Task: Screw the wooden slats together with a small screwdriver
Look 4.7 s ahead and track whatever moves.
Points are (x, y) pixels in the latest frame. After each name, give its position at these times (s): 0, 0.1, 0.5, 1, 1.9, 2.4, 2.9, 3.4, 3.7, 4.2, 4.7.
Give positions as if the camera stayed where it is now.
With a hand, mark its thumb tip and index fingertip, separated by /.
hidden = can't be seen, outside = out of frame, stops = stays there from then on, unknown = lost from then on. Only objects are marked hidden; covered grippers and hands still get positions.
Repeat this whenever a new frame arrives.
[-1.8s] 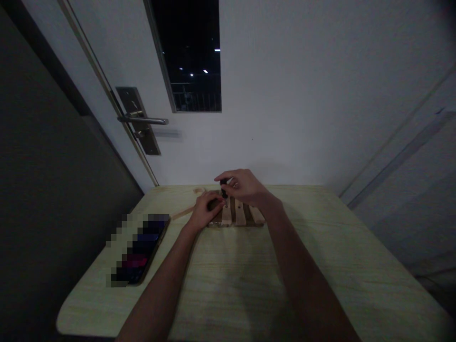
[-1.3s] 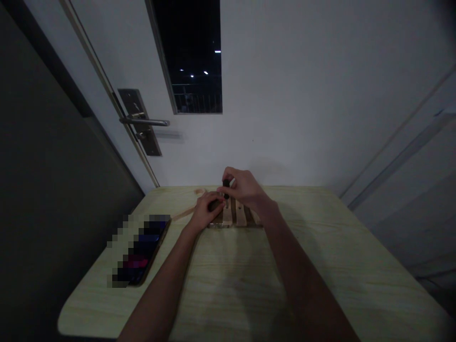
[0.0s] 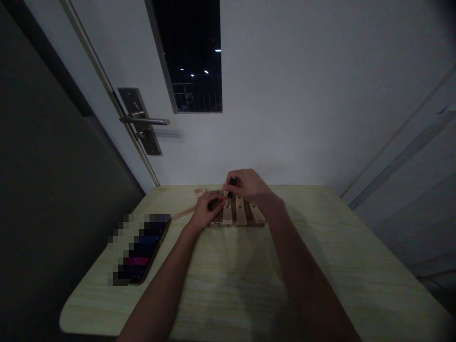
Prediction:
right hand: (224, 188)/(228, 189) (223, 189)/(227, 191) (225, 193)/(229, 192) (223, 187)/(223, 182) (218, 189)/(229, 185) (229, 186)/(219, 183) (224, 186)/(224, 180) (229, 184)/(221, 179) (222, 185)/(221, 185) (229, 187)/(217, 181) (217, 191)/(228, 187)

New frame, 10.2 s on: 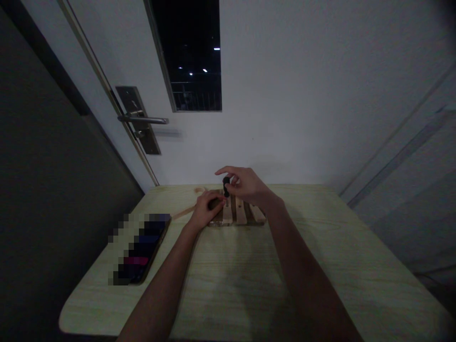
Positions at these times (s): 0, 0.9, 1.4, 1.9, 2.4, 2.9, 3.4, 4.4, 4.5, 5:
right hand: (229, 186)/(216, 176) (224, 185)/(217, 184) (223, 187)/(222, 187) (223, 189)/(226, 185) (226, 187)/(218, 184) (219, 192)/(226, 187) (227, 187)/(217, 182) (228, 188)/(218, 186) (226, 188)/(219, 185) (222, 189)/(222, 188)

